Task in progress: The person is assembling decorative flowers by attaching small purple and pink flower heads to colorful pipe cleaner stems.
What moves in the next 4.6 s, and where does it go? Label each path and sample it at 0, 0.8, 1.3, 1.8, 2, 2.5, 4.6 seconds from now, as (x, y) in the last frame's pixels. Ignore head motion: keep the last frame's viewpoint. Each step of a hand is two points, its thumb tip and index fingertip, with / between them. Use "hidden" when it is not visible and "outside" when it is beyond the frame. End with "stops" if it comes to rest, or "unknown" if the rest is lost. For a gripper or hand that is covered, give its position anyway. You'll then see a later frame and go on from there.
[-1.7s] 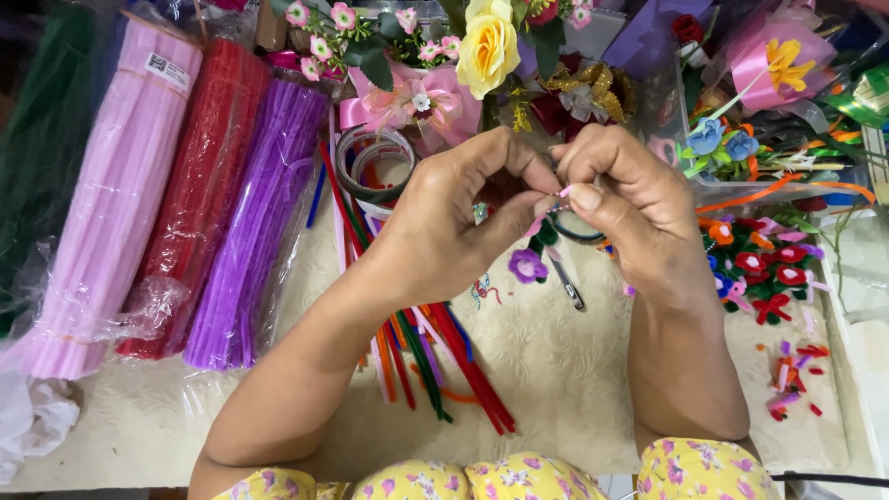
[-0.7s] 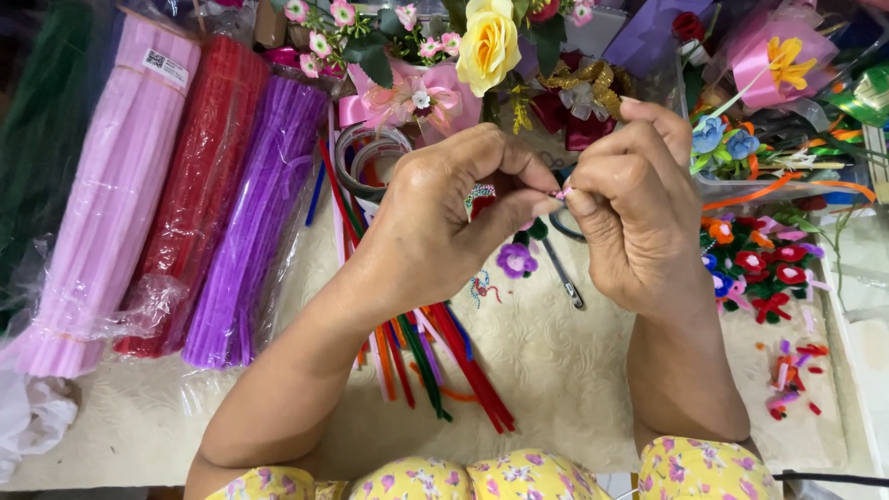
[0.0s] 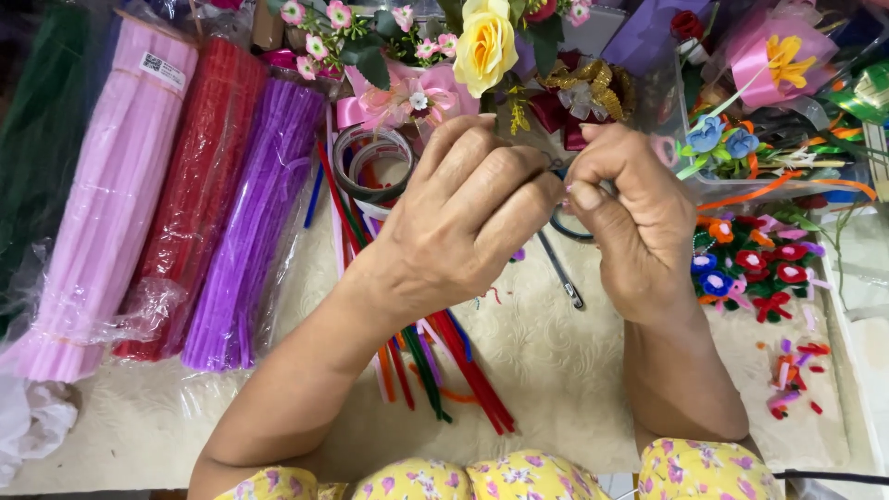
pink and purple flower keychain: (520, 253) (540, 223) (530, 247) (530, 257) (532, 258) (527, 234) (805, 214)
left hand: (535, 192)/(551, 185) (545, 178)/(559, 172) (562, 202)/(560, 197) (547, 188)/(547, 202) (547, 185)/(555, 185) (551, 177)/(547, 153) unknown
right hand: (580, 181)/(574, 202) (588, 182)/(579, 189) (579, 201)/(586, 222) (572, 187)/(585, 217) (577, 180)/(578, 209) (565, 177)/(564, 189) (842, 139)/(786, 184)

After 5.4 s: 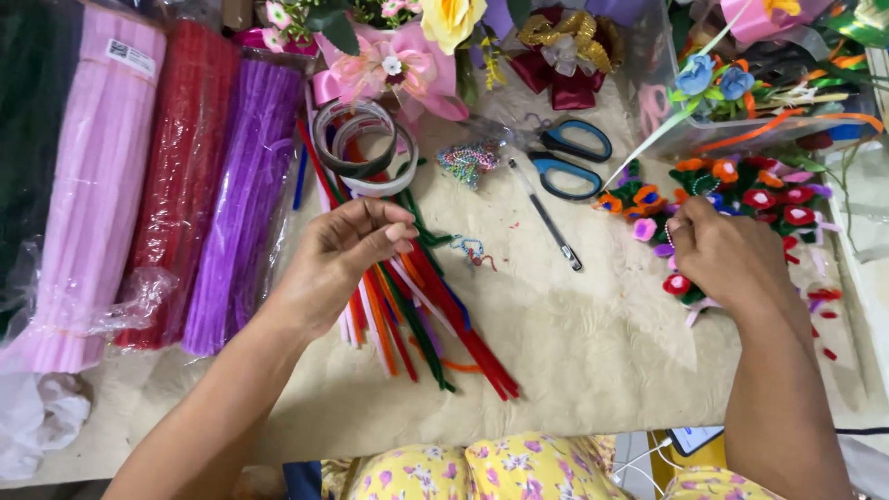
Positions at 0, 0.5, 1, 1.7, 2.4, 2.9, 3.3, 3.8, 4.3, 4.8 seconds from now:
bag of purple pipe cleaners: (244, 206) (244, 206) (244, 206) (244, 206) (232, 207) (196, 203) (182, 204) (169, 212) (246, 190) (284, 179)
left hand: (401, 230)/(409, 220) (370, 198)/(373, 192) (354, 230)/(345, 215) (315, 217)/(303, 201) (275, 354)/(210, 275) (227, 298)/(188, 261) (247, 307)/(202, 252) (242, 311)/(180, 294) (235, 303)/(201, 302) (266, 326)/(246, 318)
right hand: (680, 225)/(686, 228) (540, 228)/(528, 211) (416, 242)/(416, 234) (413, 239)/(397, 225) (427, 228)/(401, 211) (424, 227)/(405, 222) (326, 295)/(289, 254) (308, 270)/(291, 239) (282, 322)/(245, 302) (299, 305)/(260, 291)

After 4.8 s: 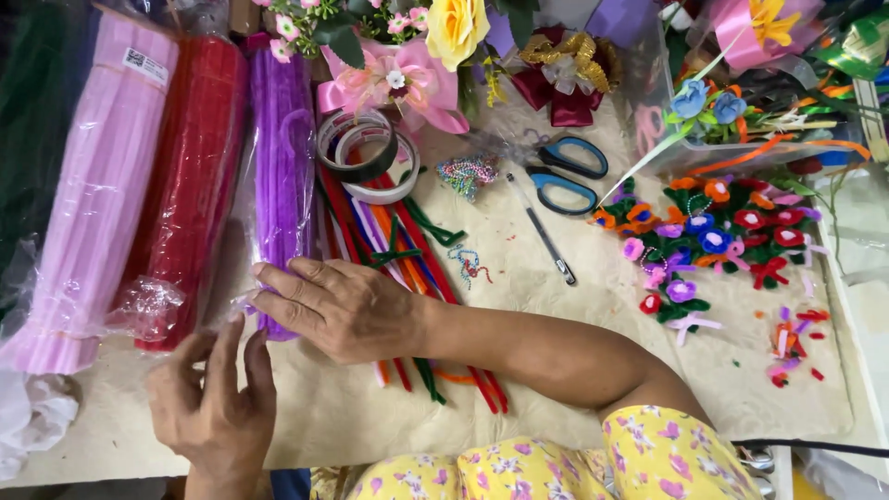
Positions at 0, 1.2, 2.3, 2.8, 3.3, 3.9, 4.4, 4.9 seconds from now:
bag of purple pipe cleaners: (283, 187) (286, 186) (281, 194) (277, 189) (280, 196) (279, 185) (270, 184) (257, 189)
bunch of purple pipe cleaners: hidden hidden (273, 303) (253, 351) (291, 386) (334, 384) (583, 209) (468, 278)
left hand: (259, 330)/(239, 322) (265, 324)/(259, 320) (255, 332)/(249, 335) (195, 415)/(198, 420) (288, 401)/(279, 393) (322, 282)/(328, 272) (293, 274)/(297, 269) (279, 279)/(288, 243)
right hand: (292, 311)/(255, 295) (301, 307)/(268, 294) (290, 325)/(252, 303) (270, 337)/(249, 295) (277, 389)/(263, 362) (315, 398)/(322, 392) (588, 194)/(562, 218) (409, 226)/(427, 249)

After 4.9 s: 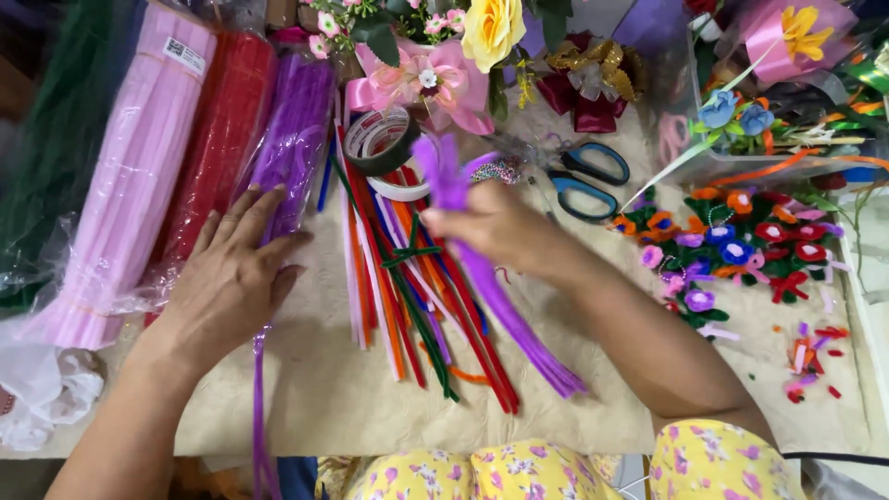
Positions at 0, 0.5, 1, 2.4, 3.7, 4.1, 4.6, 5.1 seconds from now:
bunch of purple pipe cleaners: (486, 275) (454, 291) (467, 300) stops
single purple pipe cleaner: hidden (410, 210) (425, 216) (413, 249) (408, 216) (440, 217) (428, 230) (447, 239)
dark green tape roll: (381, 142) (381, 142) (381, 142) (381, 142) (401, 144) (421, 138) (422, 158) (475, 191)
white tape roll: (400, 165) (400, 165) (400, 165) (400, 165) (431, 174) (436, 170) (433, 186) (478, 213)
left hand: (298, 268)/(308, 233) (334, 286)/(328, 271) (412, 270)/(415, 249) (432, 273)/(440, 276) (397, 206)/(366, 197) (407, 174)/(403, 119) (427, 218)/(445, 116) (449, 234)/(474, 138)
right hand: (429, 221)/(446, 245) (402, 238)/(419, 227) (433, 246)/(433, 241) (513, 233)/(514, 234) (449, 200)/(460, 184) (441, 195)/(450, 181) (447, 201)/(458, 187) (494, 227)/(496, 193)

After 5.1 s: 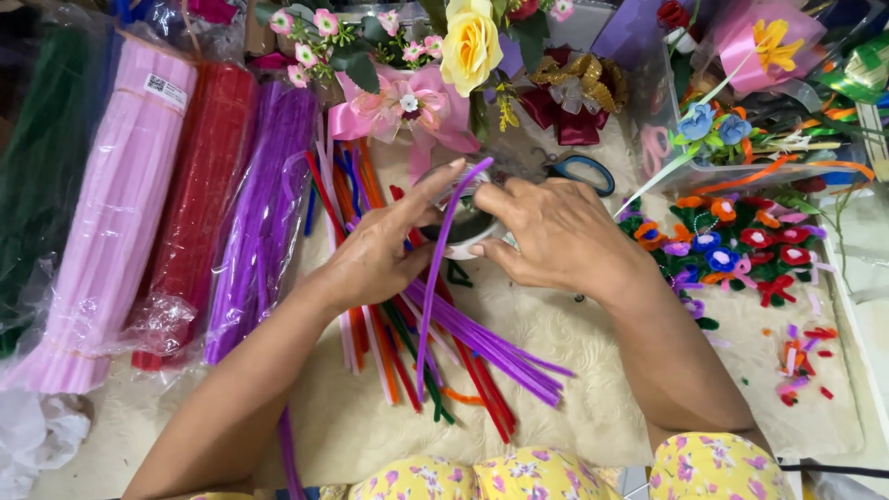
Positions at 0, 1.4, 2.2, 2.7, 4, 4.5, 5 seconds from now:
single purple pipe cleaner: (436, 261) (485, 159) (478, 147) (478, 149) (486, 214) (500, 198) (500, 205)
dark green tape roll: (463, 211) hidden (522, 83) stops
white tape roll: (467, 233) hidden (521, 104) stops
clear pen with black ink: (545, 251) (545, 251) (545, 251) (545, 251) (545, 251) (545, 251) (569, 288)
left hand: (439, 255)/(459, 161) (461, 242)/(488, 208) (445, 229)/(466, 206) (443, 236)/(464, 214) (409, 257)/(425, 252) (396, 241)/(404, 247) (403, 241)/(410, 248)
right hand: (483, 247)/(484, 212) (516, 139)/(528, 124) (511, 155)/(510, 153) (544, 153)/(544, 169) (542, 178)/(534, 170) (585, 166)/(583, 162) (557, 222)/(585, 231)

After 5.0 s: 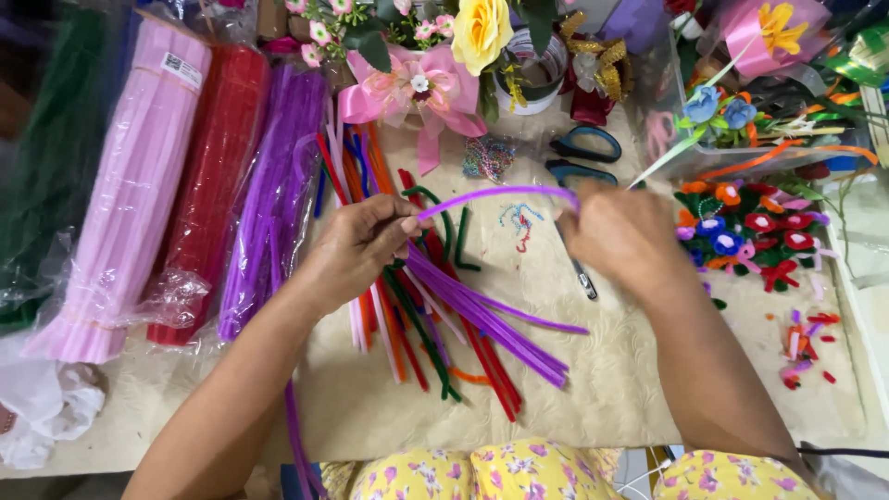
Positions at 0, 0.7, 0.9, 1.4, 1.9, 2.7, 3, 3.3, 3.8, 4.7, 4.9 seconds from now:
single purple pipe cleaner: (507, 190) (590, 66) (651, 60) (622, 28) (602, 128) (559, 183) (560, 176) (561, 173) (566, 166) (521, 160) (539, 165)
clear pen with black ink: (576, 268) (586, 201) (568, 123) (536, 70) (486, 17) (544, 181) (541, 170) (547, 163) (552, 174) (570, 77) (562, 82)
left hand: (412, 223)/(419, 231) (469, 138)/(500, 129) (521, 105)/(541, 159) (521, 161)/(524, 171) (461, 84)/(488, 109) (513, 180)/(527, 158) (513, 172)/(530, 164) (523, 179)/(522, 166) (529, 182)/(531, 153) (525, 116)/(528, 98) (522, 123)/(525, 101)
right hand: (563, 208)/(591, 218) (590, 196)/(571, 201) (560, 138)/(549, 134) (550, 118)/(524, 106) (649, 130)/(639, 130) (599, 172)/(578, 170) (616, 164)/(585, 158) (618, 165)/(585, 157) (607, 149)/(586, 145) (515, 188)/(531, 182) (543, 181)/(553, 188)

